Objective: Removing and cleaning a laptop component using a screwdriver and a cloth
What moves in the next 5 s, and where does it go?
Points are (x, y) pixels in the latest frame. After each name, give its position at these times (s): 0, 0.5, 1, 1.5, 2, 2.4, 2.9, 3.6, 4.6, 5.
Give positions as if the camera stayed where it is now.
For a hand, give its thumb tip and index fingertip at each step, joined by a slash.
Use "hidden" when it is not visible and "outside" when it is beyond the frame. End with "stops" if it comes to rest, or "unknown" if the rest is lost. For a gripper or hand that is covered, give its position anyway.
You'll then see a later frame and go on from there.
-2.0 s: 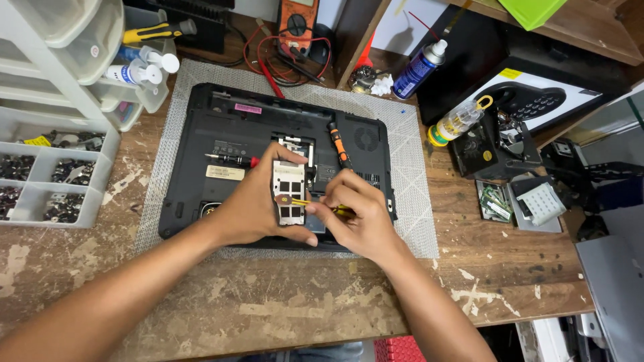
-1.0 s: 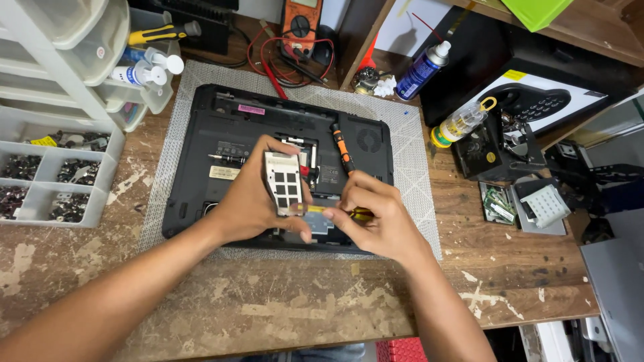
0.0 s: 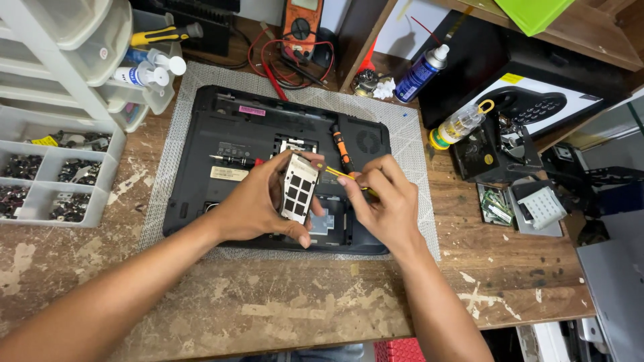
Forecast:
small black vented laptop cover with metal lining: (299, 189) (306, 188) (309, 194) (304, 191) (305, 189) (311, 201) (310, 194) (308, 198) stops
yellow toothbrush: (354, 181) (375, 178) (358, 201) (355, 190) (379, 171) (378, 171) (413, 197) stops
gray and yellow microfiber cloth: hidden hidden hidden hidden hidden hidden hidden outside outside (634, 120)
left hand: (311, 250)/(324, 165) (320, 243)/(321, 152) (320, 242)/(317, 162) (318, 231)/(316, 164) (319, 230)/(314, 159) (318, 245)/(329, 167) (323, 237)/(321, 164) (321, 237)/(320, 165) (319, 231)/(317, 159) (316, 231)/(315, 161)
right hand: (343, 175)/(360, 189) (363, 169)/(379, 180) (346, 201)/(368, 207) (346, 189)/(367, 197) (369, 167)/(386, 178) (365, 170)/(378, 178) (411, 181)/(412, 175) (423, 30)/(413, 63) outside outside

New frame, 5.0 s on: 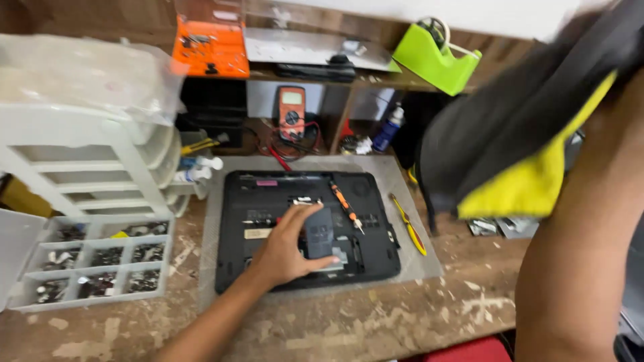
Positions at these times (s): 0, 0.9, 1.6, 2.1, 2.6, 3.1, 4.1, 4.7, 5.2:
small black vented laptop cover with metal lining: (319, 234) (323, 246) (332, 246) (336, 247) (335, 245) (336, 248) (323, 231) (323, 232) (319, 227)
gray and yellow microfiber cloth: (518, 136) (382, 283) (384, 286) (388, 285) (388, 286) (386, 286) (386, 286) (393, 285) (392, 284)
left hand: (333, 261)/(322, 207) (332, 275)/(329, 207) (341, 285)/(333, 220) (342, 282)/(339, 228) (342, 278)/(337, 222) (338, 286)/(338, 225) (322, 232)/(325, 214) (320, 234)/(324, 216) (312, 228)/(315, 210)
right hand: (531, 85)/(534, 72) (332, 233)/(333, 230) (342, 235)/(339, 228) (347, 245)/(338, 245) (347, 238)/(339, 237) (348, 228)/(341, 225) (348, 226)/(348, 222) (355, 233)/(353, 233) (359, 234)/(358, 234)

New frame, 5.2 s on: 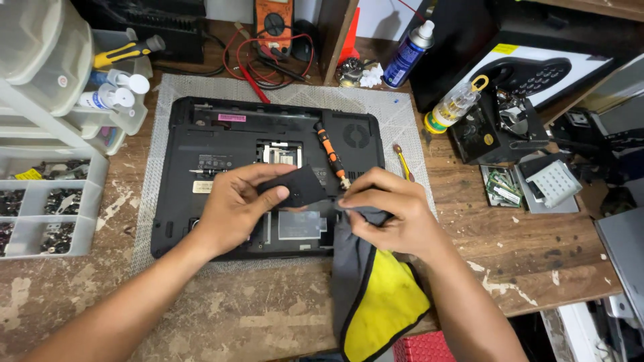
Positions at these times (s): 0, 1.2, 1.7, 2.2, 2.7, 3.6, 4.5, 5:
small black vented laptop cover with metal lining: (293, 188) (301, 207) (297, 200) (300, 198) (306, 211) (303, 214) (304, 210) (288, 194)
gray and yellow microfiber cloth: (375, 286) (362, 283) (363, 288) (362, 287) (358, 286) (358, 289) (355, 285) (357, 295)
left hand: (284, 189)/(291, 165) (299, 210)/(312, 187) (298, 201)/(301, 177) (296, 201)/(291, 193) (306, 224)/(309, 195) (308, 229)/(308, 196) (310, 225)/(308, 195) (293, 192)/(280, 180)
right hand: (342, 208)/(341, 208) (332, 201)/(333, 195) (330, 211)/(327, 210) (333, 204)/(330, 201) (329, 206)/(332, 202) (322, 208)/(329, 206) (333, 201)/(340, 194) (313, 238)/(320, 232)

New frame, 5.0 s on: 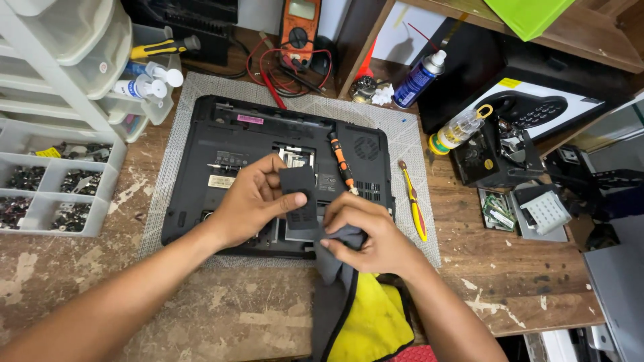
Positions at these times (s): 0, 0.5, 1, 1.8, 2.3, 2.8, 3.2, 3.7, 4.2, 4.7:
small black vented laptop cover with metal lining: (299, 197) (298, 199) (300, 216) (296, 207) (298, 214) (300, 220) (299, 208) (317, 214) (318, 228) (317, 223)
gray and yellow microfiber cloth: (359, 300) (359, 302) (356, 292) (355, 295) (355, 296) (355, 293) (354, 291) (352, 284) (348, 288) (346, 288)
left hand: (304, 196)/(292, 183) (305, 202)/(288, 186) (316, 231)/(297, 209) (309, 214)/(304, 197) (313, 225)/(307, 209) (318, 235)/(312, 219) (310, 213)/(308, 202) (308, 253)/(321, 198) (311, 275)/(330, 198) (313, 272)/(328, 195)
right hand: (321, 241)/(328, 236) (322, 243)/(332, 239) (335, 217)/(344, 212) (334, 230)/(346, 222) (325, 238)/(337, 228) (332, 224)/(343, 217) (330, 221)/(340, 215) (339, 200)/(349, 196) (328, 210)/(334, 205) (325, 218)/(325, 216)

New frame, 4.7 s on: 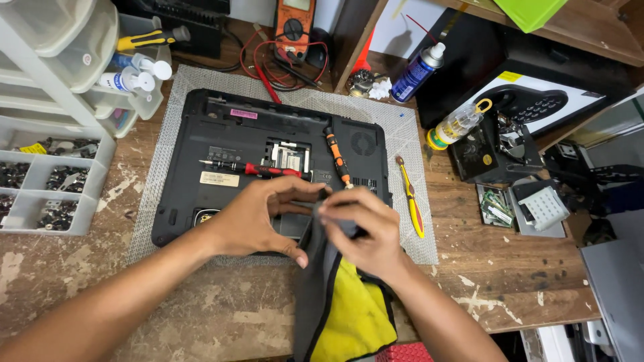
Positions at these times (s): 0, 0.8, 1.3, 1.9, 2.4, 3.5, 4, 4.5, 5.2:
small black vented laptop cover with metal lining: (312, 221) (310, 218) (311, 213) (313, 217) (307, 207) (308, 229) (311, 223) (313, 219) (312, 216)
gray and yellow microfiber cloth: (342, 288) (340, 286) (339, 286) (339, 285) (339, 286) (335, 288) (331, 301) (328, 308) (327, 306)
left hand: (308, 272)/(323, 192) (303, 262)/(322, 187) (306, 261)/(323, 183) (304, 264)/(326, 185) (304, 254)/(321, 175) (300, 280)/(323, 190) (303, 262)/(322, 193) (306, 266)/(319, 190) (306, 268)/(318, 185)
right hand: (321, 216)/(321, 214) (333, 196)/(329, 188) (329, 198)/(327, 195) (333, 196)/(333, 190) (322, 209)/(320, 202) (327, 205)/(326, 201) (319, 222)/(312, 216) (310, 237)/(302, 238) (314, 230)/(313, 229)

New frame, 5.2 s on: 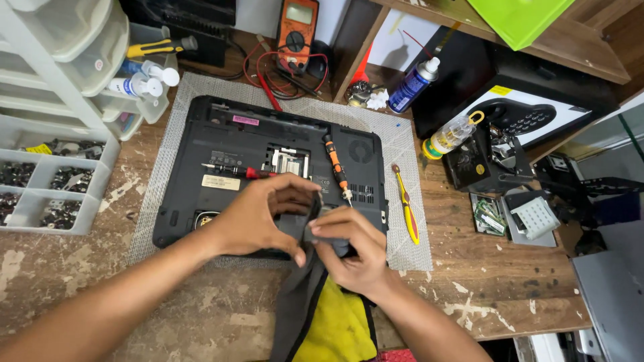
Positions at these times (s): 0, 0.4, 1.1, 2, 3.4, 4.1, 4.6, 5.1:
small black vented laptop cover with metal lining: (311, 219) (310, 231) (307, 211) (302, 200) (310, 235) (310, 221) (309, 211) (311, 216)
gray and yellow microfiber cloth: (324, 307) (325, 305) (323, 298) (321, 305) (323, 299) (321, 287) (321, 287) (325, 284)
left hand: (304, 270)/(317, 190) (304, 272)/(321, 201) (300, 256)/(314, 180) (304, 241)/(300, 170) (306, 274)/(325, 203) (303, 257)/(320, 197) (301, 237)/(318, 186) (301, 235)/(322, 196)
right hand: (312, 232)/(312, 231) (318, 222)/(316, 221) (315, 224)/(313, 219) (307, 235)/(307, 231) (322, 217)/(318, 213) (332, 202)/(331, 195) (334, 204)/(335, 198) (341, 196)/(343, 187)

